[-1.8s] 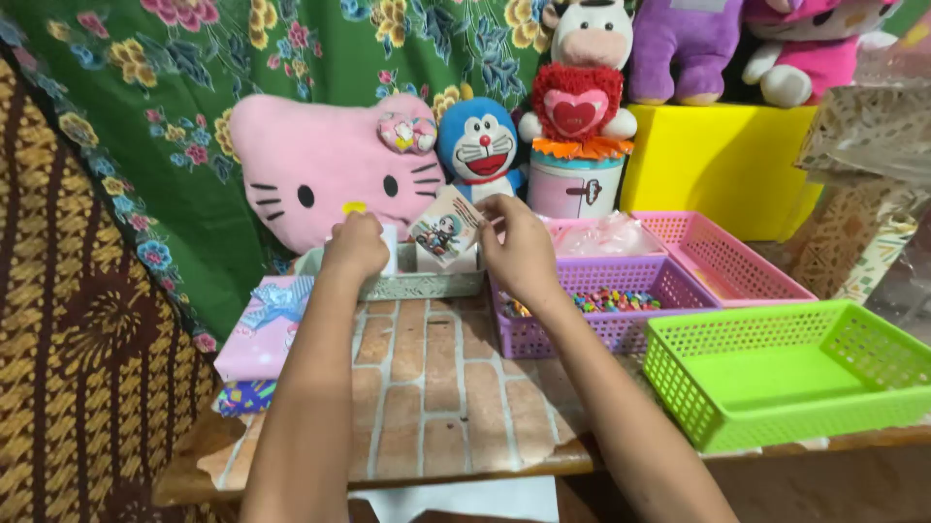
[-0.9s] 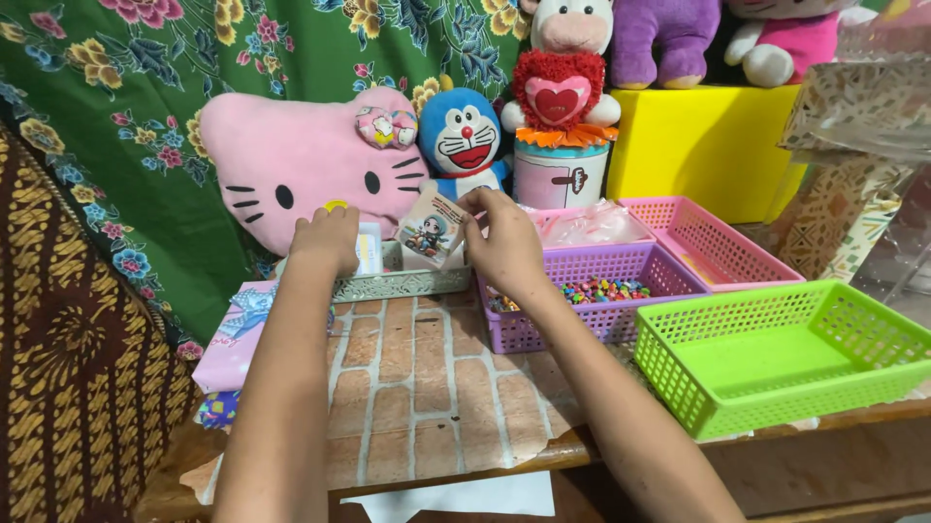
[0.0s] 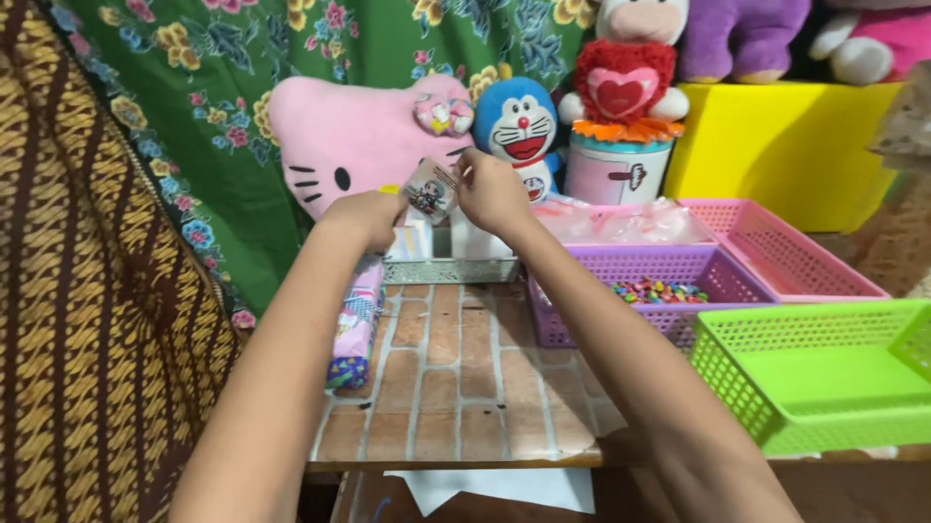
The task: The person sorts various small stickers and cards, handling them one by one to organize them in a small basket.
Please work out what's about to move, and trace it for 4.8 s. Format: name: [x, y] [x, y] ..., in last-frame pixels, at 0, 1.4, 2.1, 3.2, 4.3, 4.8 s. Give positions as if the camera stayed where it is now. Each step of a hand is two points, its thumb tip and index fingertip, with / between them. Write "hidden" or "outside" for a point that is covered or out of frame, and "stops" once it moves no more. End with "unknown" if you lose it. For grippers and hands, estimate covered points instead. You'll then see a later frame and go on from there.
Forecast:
beige card with cartoon girl on scooter: [431, 190] [401, 233] [422, 223] [505, 245] [552, 168] [553, 166]
clear plastic sleeve: hidden hidden [488, 166] [480, 225] [498, 226] [502, 212]
left hand: [385, 231]/[400, 223] [395, 212]/[401, 215] [429, 177]/[434, 143] [474, 207]/[470, 210] [501, 230]/[490, 224] [495, 222]/[487, 218]
right hand: [459, 181]/[457, 175] [478, 216]/[475, 203] [492, 158]/[486, 151] [536, 250]/[546, 199] [542, 183]/[561, 151] [541, 189]/[557, 161]

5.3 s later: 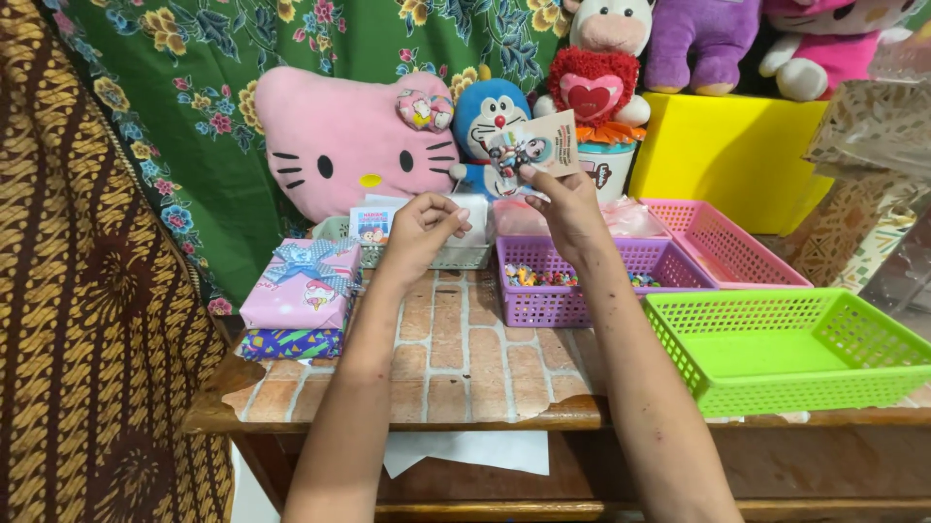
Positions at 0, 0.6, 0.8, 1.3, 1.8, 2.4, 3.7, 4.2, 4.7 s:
beige card with cartoon girl on scooter: [532, 150] [506, 175] [498, 187] [485, 190] [477, 211] [472, 212] [458, 231] [467, 222] [473, 198]
clear plastic sleeve: [471, 200] [473, 205] [473, 213] [475, 207] [474, 218] [472, 218] [461, 235] [468, 227] [473, 203]
right hand: [517, 170]/[529, 152] [502, 196]/[511, 179] [494, 207]/[497, 190] [494, 191]/[495, 187] [491, 199]/[494, 185] [499, 187]/[499, 182] [484, 209]/[479, 205] [491, 196]/[489, 190] [503, 186]/[511, 168]

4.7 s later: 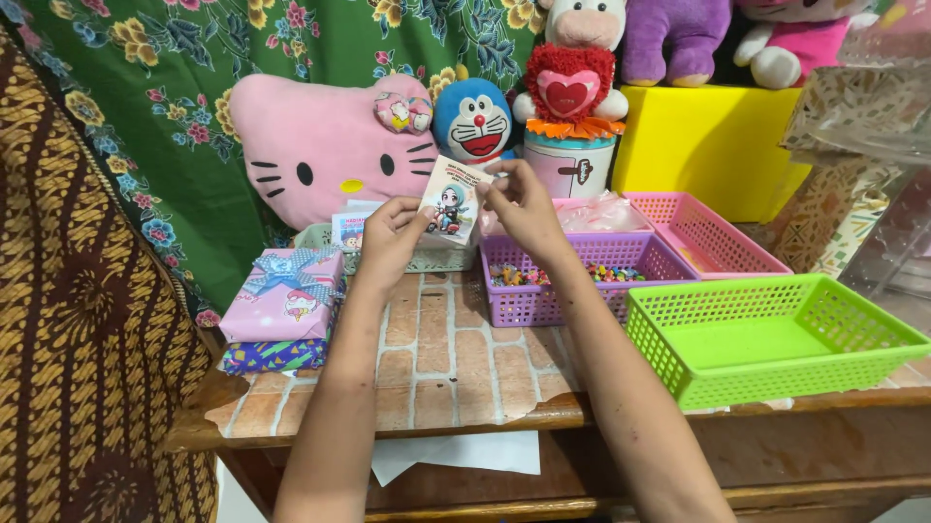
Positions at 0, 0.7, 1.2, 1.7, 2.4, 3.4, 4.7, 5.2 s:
beige card with cartoon girl on scooter: [452, 200] [452, 214] [440, 232] [452, 226] [456, 224] [449, 234] [438, 227] [448, 221]
clear plastic sleeve: [452, 205] [455, 219] [446, 235] [457, 228] [456, 227] [452, 235] [437, 224] [448, 217]
left hand: [433, 209]/[430, 202] [438, 204]/[439, 200] [431, 200]/[433, 200] [444, 216]/[434, 206] [425, 212]/[423, 184] [419, 208]/[418, 197] [439, 203]/[444, 207] [421, 201]/[424, 202]
right hand: [481, 187]/[489, 169] [488, 182]/[481, 183] [473, 200]/[465, 196] [485, 200]/[479, 192] [489, 191]/[485, 189] [479, 197]/[473, 196] [458, 214]/[458, 212] [467, 206]/[468, 205]

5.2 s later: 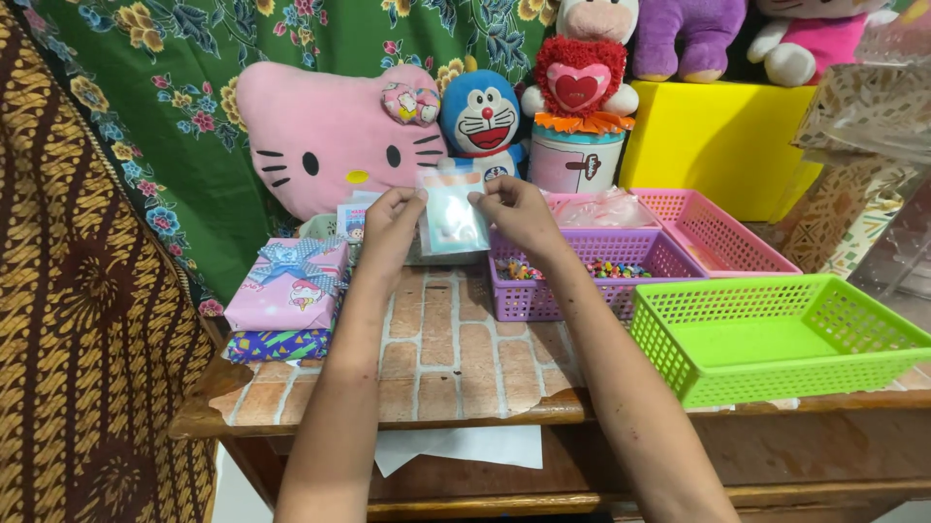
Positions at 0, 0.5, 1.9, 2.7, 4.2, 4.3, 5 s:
beige card with cartoon girl on scooter: [454, 215] [453, 215] [452, 216] [482, 184] [393, 160] [391, 164] [385, 203]
clear plastic sleeve: [454, 211] [453, 211] [452, 215] [482, 184] [389, 162] [386, 166] [381, 205]
left hand: [427, 194]/[430, 195] [423, 195]/[426, 196] [421, 196]/[425, 197] [431, 195]/[430, 174] [371, 232]/[373, 205] [371, 226]/[372, 204] [368, 212]/[369, 207]
right hand: [474, 200]/[474, 199] [472, 202]/[472, 202] [475, 200]/[473, 202] [492, 192]/[502, 182] [414, 174]/[417, 165] [407, 178]/[412, 170] [389, 228]/[389, 215]

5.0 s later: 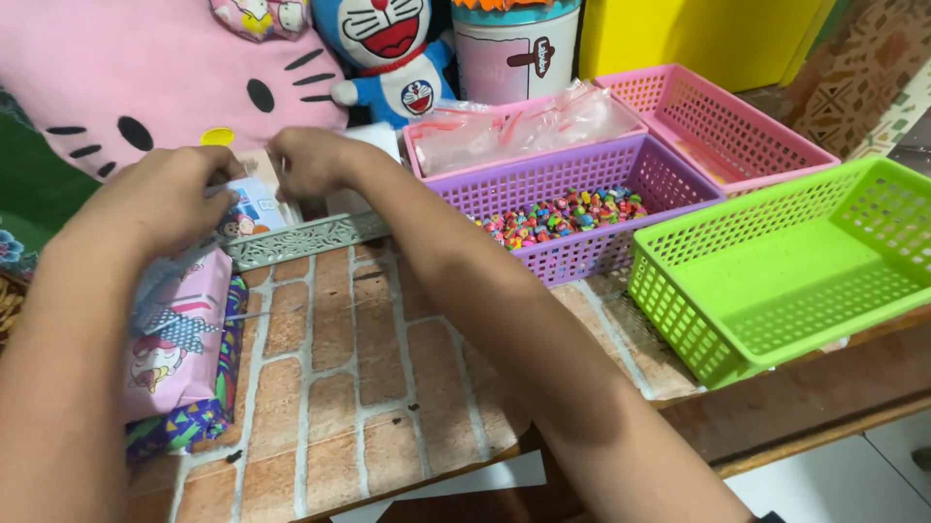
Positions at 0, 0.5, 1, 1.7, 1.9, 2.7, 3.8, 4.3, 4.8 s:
beige card with cartoon girl on scooter: [258, 171] [248, 182] [253, 180] [223, 216] stops
blue and white card with cartoon children: [253, 209] [253, 209] [246, 210] [266, 182] [271, 183] [277, 174] [366, 187] [383, 155] [430, 76]
clear plastic sleeve: hidden hidden hidden hidden hidden [332, 168] [322, 107] [344, 124] [330, 168]
left hand: [224, 198]/[229, 186] [218, 198]/[219, 193] [221, 194]/[219, 190] [243, 163]/[230, 152] [248, 160]/[233, 150] [253, 151]/[232, 140] [329, 164]/[329, 143] [330, 140]/[315, 106] [298, 153]/[294, 153]
right hand: [280, 202]/[276, 182] [275, 195]/[267, 189] [272, 203]/[286, 199] [339, 153]/[316, 134] [337, 135]/[316, 139] [316, 115]/[309, 115] [338, 129]/[317, 84] [391, 165]/[382, 107] [416, 87]/[433, 67]

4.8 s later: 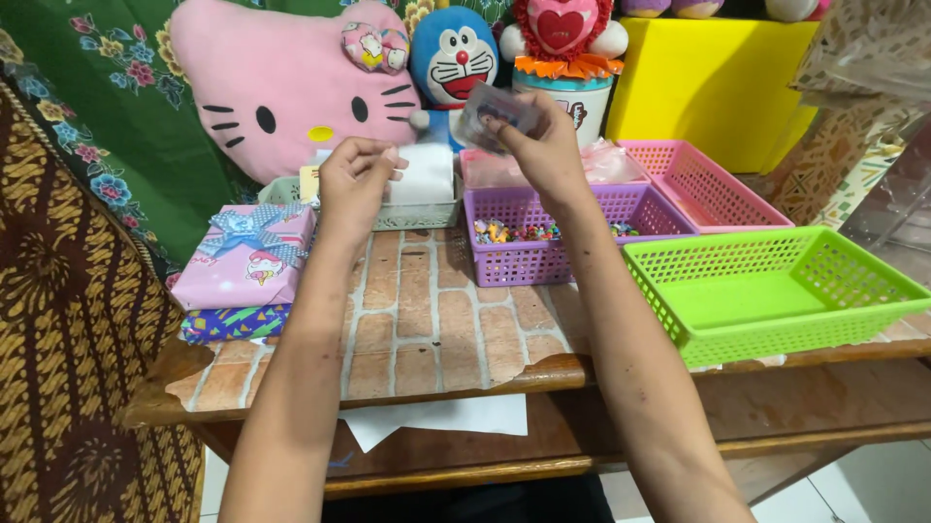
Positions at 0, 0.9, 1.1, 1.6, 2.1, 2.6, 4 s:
blue and white card with cartoon children: [495, 119] [497, 95] [484, 101] [473, 115] [476, 112] [477, 113] [458, 147]
clear plastic sleeve: [412, 169] [433, 171] [437, 173] [437, 174] [436, 170] [436, 170] [428, 176]
left hand: [392, 153]/[389, 152] [437, 178]/[432, 178] [442, 183]/[434, 182] [440, 181]/[437, 179] [436, 178]/[432, 176] [434, 176]/[428, 175] [420, 163]/[416, 161]
right hand: [489, 122]/[504, 110] [496, 104]/[500, 88] [483, 113]/[487, 101] [471, 125]/[473, 112] [476, 123]/[479, 110] [477, 121]/[481, 110] [457, 154]/[460, 133]

